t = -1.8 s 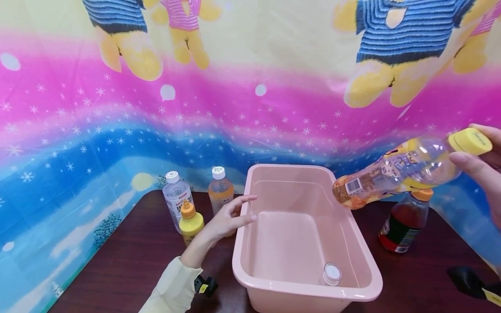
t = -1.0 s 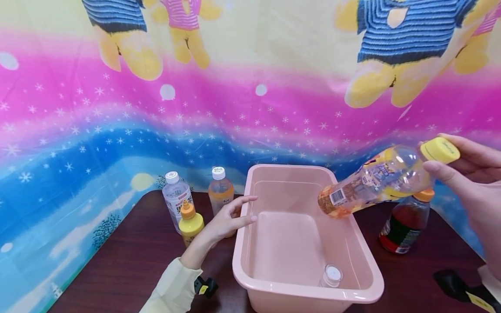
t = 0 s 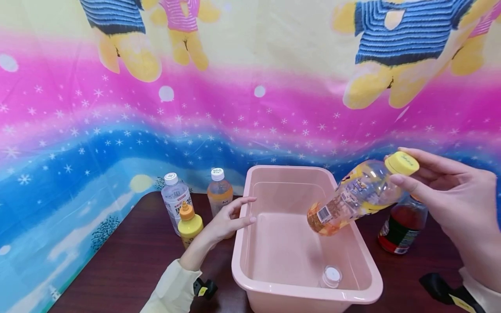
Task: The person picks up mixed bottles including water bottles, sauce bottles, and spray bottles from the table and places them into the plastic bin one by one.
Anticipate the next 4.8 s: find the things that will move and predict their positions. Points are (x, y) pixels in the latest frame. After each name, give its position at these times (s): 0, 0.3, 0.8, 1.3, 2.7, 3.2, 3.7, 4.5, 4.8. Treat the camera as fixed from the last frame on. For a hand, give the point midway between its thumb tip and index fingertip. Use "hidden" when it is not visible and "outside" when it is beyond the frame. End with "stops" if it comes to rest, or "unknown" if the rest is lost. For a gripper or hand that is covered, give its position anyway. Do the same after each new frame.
clear drink bottle with yellow cap: (359, 194) (353, 198) (344, 206) (337, 216) (326, 234) (324, 240) (324, 241) (324, 246) (325, 246)
right hand: (404, 162) (393, 167) (375, 175) (362, 186) (342, 204) (338, 209) (338, 210) (336, 212) (337, 214)

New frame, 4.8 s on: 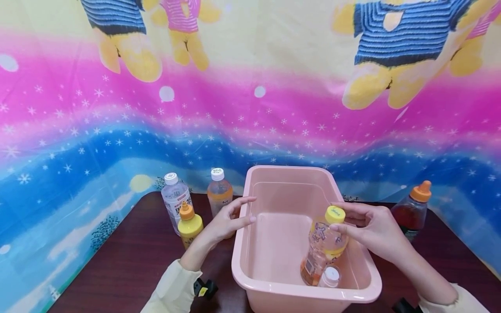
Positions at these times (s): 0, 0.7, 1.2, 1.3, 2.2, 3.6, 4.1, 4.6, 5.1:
right hand: (336, 214) (335, 214) (340, 209) (343, 206) (372, 187) (418, 170) (424, 169) (427, 171) (425, 174)

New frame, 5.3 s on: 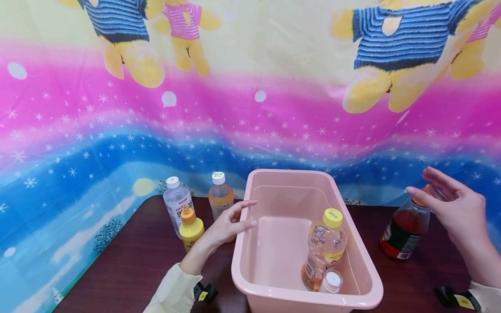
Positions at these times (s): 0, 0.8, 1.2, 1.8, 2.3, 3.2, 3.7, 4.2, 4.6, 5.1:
right hand: (426, 178) (434, 179) (438, 179) (438, 181) (432, 183) (422, 186) (421, 190) (424, 194) stops

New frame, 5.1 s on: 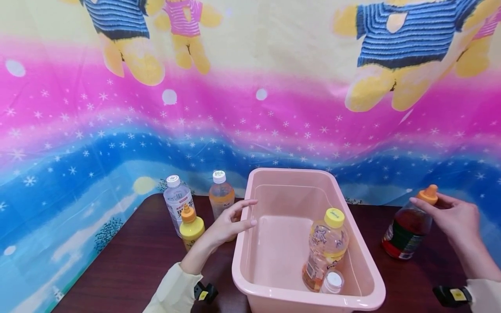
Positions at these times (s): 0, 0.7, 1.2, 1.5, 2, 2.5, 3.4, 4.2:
red sauce bottle with orange nozzle: (408, 229) (407, 229) (405, 225) (406, 221) (405, 217) (400, 213) (410, 193) (408, 171)
right hand: (431, 195) (427, 195) (429, 193) (430, 188) (431, 183) (429, 174) (446, 151) (449, 125)

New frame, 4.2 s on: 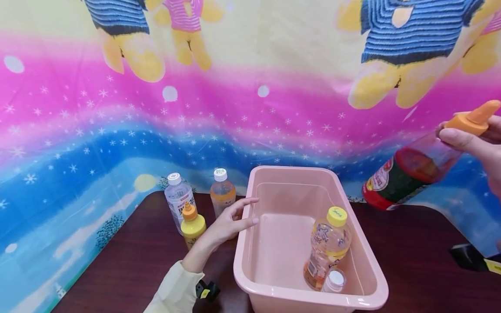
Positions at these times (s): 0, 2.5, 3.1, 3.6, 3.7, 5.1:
red sauce bottle with orange nozzle: (413, 170) hidden (366, 165) (355, 172) (354, 173) (342, 181)

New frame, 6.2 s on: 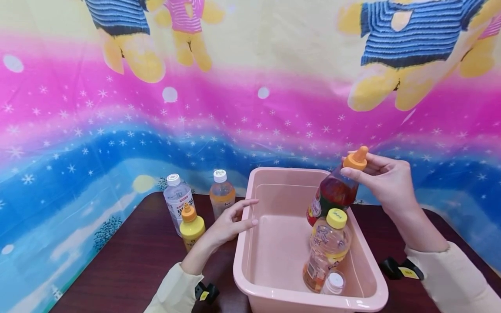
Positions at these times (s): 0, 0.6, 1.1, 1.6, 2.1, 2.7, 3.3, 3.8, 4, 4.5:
red sauce bottle with orange nozzle: (335, 193) (332, 197) (329, 201) (326, 207) (324, 213) (322, 218) (320, 221) (318, 223) (317, 225) (315, 227)
right hand: (353, 160) (347, 163) (341, 168) (336, 174) (332, 182) (328, 189) (326, 194) (322, 198) (321, 200) (320, 203)

